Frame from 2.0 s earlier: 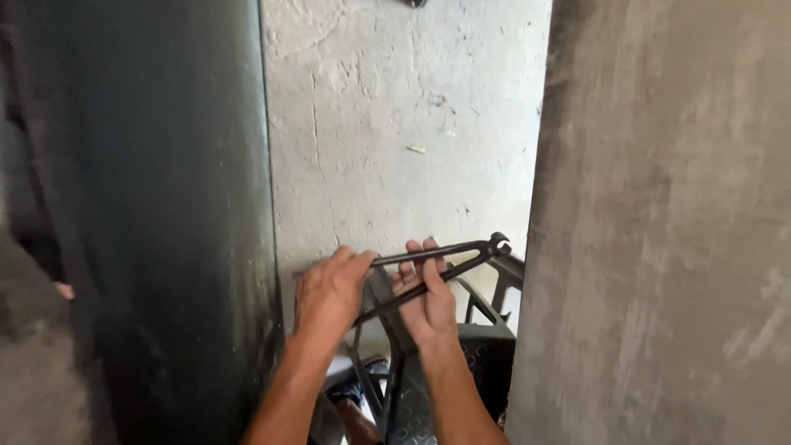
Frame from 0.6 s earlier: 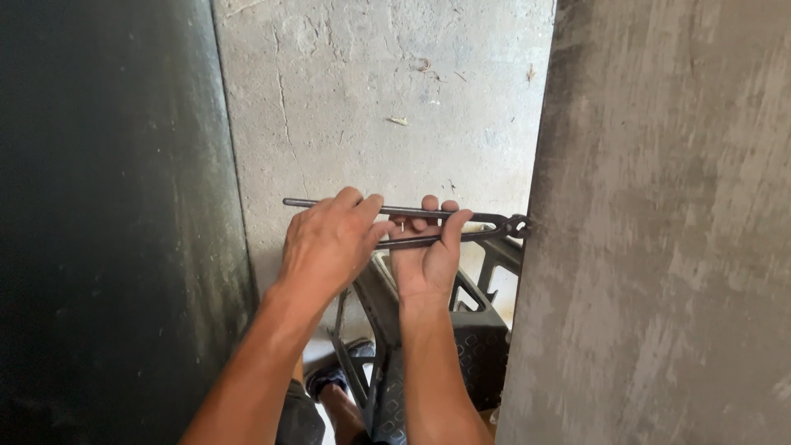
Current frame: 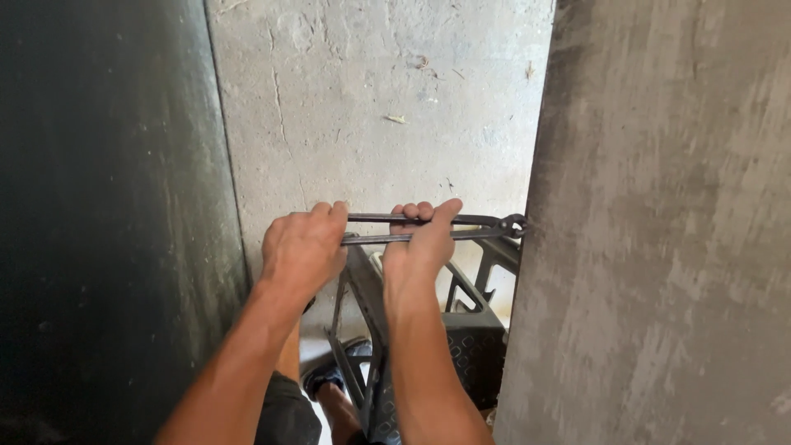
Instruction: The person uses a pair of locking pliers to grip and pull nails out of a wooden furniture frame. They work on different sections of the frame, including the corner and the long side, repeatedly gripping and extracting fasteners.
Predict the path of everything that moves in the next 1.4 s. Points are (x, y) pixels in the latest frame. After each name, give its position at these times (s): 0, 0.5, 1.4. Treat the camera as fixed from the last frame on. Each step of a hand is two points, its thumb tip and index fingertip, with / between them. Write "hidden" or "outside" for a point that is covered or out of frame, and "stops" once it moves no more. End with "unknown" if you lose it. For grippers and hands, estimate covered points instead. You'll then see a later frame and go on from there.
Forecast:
dark long-handled metal pincers: (408, 229) (408, 236) outside
left hand: (334, 243)/(334, 229) (342, 244)/(343, 255) (416, 365)/(421, 350)
right hand: (459, 202)/(433, 219) (445, 209)/(426, 220) outside

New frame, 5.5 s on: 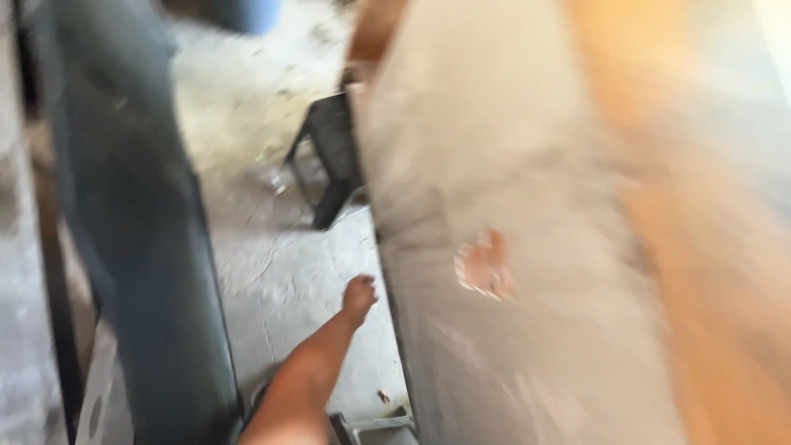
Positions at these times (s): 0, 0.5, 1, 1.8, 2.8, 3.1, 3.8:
left hand: (375, 288)/(375, 280) (411, 391)/(408, 398) outside outside outside outside outside

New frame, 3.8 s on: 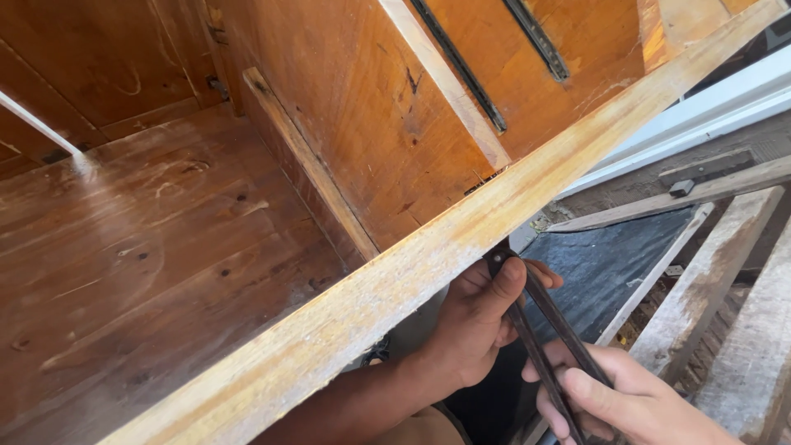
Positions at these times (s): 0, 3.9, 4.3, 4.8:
dark long-handled metal pincers: (550, 349) (558, 343) (553, 346) (537, 332)
left hand: (520, 263)/(542, 286) (562, 275)/(550, 287) (562, 283)/(547, 298) (553, 277)/(536, 298)

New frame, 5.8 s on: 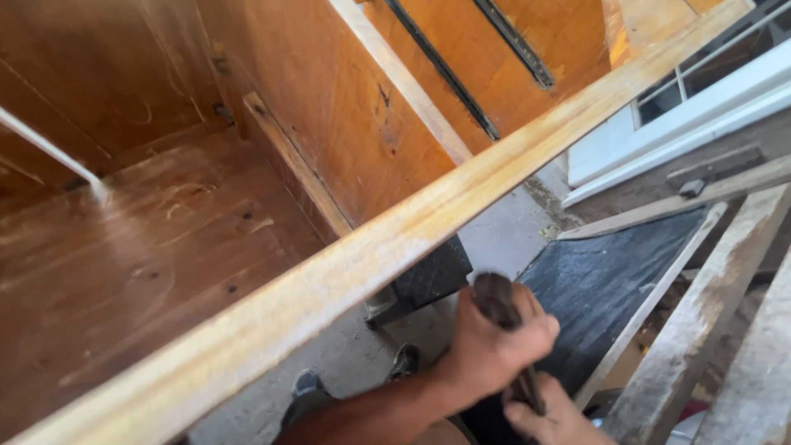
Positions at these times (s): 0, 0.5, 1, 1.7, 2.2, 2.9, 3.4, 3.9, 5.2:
dark long-handled metal pincers: (517, 346) (540, 351) (541, 337) (539, 335) (515, 327) (498, 317) (489, 317) (518, 312) (548, 330)
left hand: (559, 321)/(531, 341) (556, 285)/(538, 306) (546, 263)/(534, 276) (546, 264)/(530, 280) (536, 273)/(521, 290) (526, 278)/(509, 290) (519, 278)/(505, 284) (574, 316)/(556, 325) (550, 261)/(540, 272)
right hand: (508, 408)/(510, 411) (560, 418)/(526, 416) (589, 415)/(543, 409) (588, 415)/(550, 419) unknown

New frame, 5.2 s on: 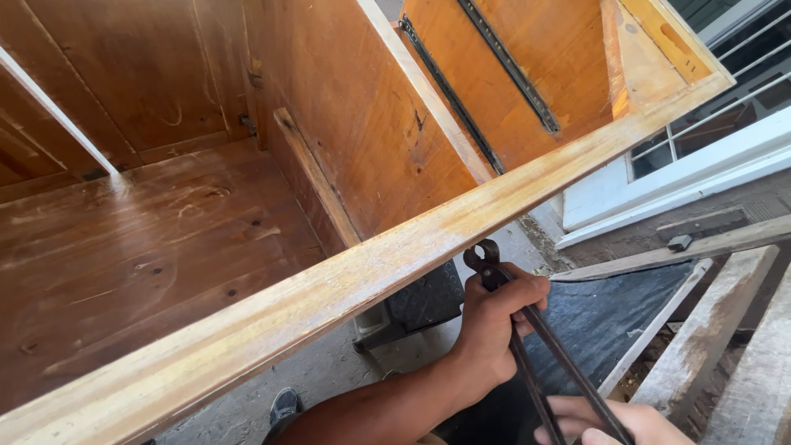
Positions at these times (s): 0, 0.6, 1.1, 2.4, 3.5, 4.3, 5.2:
dark long-handled metal pincers: (536, 346) (541, 343) (536, 341) (548, 339) (550, 352) (618, 322) (558, 332)
left hand: (542, 280)/(532, 289) (544, 279)/(535, 298) (542, 285)/(524, 303) (553, 275)/(528, 301) (564, 298)/(510, 299) (598, 262)/(555, 272) (562, 279)/(529, 281)
right hand: (579, 419)/(540, 401) (565, 412)/(533, 389) (547, 405)/(555, 430) (569, 417)/(591, 426) outside/(623, 440) (739, 396)/(744, 392) (600, 403)/(590, 367)

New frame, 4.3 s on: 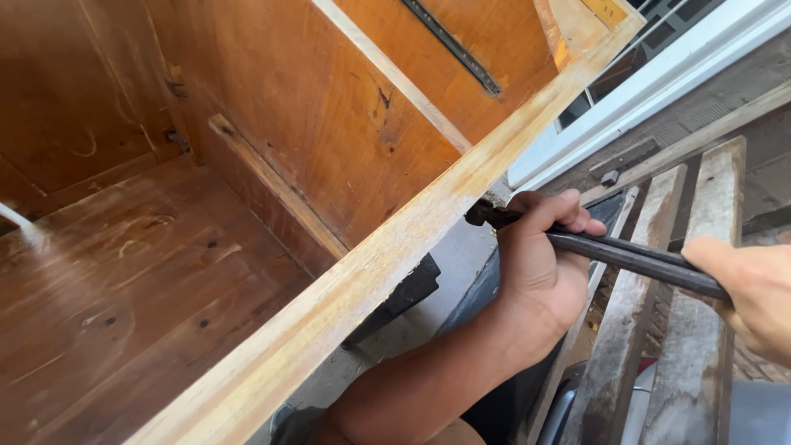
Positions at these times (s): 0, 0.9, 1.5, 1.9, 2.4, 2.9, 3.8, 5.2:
dark long-handled metal pincers: (599, 250) (550, 272) (551, 298) (555, 288) (553, 290) (547, 299) (533, 243) (555, 276)
left hand: (579, 198)/(543, 216) (547, 222)/(518, 231) (547, 226)/(514, 235) (544, 224)/(511, 232) (538, 231)/(507, 236) (538, 231)/(507, 243) (534, 212)/(508, 226) (546, 226)/(516, 231)
right hand: (702, 288)/(705, 284) (597, 325)/(580, 297) (577, 350)/(555, 325) (589, 332)/(603, 349) (585, 338)/(583, 344) (567, 356)/(584, 385) (565, 279)/(578, 283) (592, 323)/(573, 325)

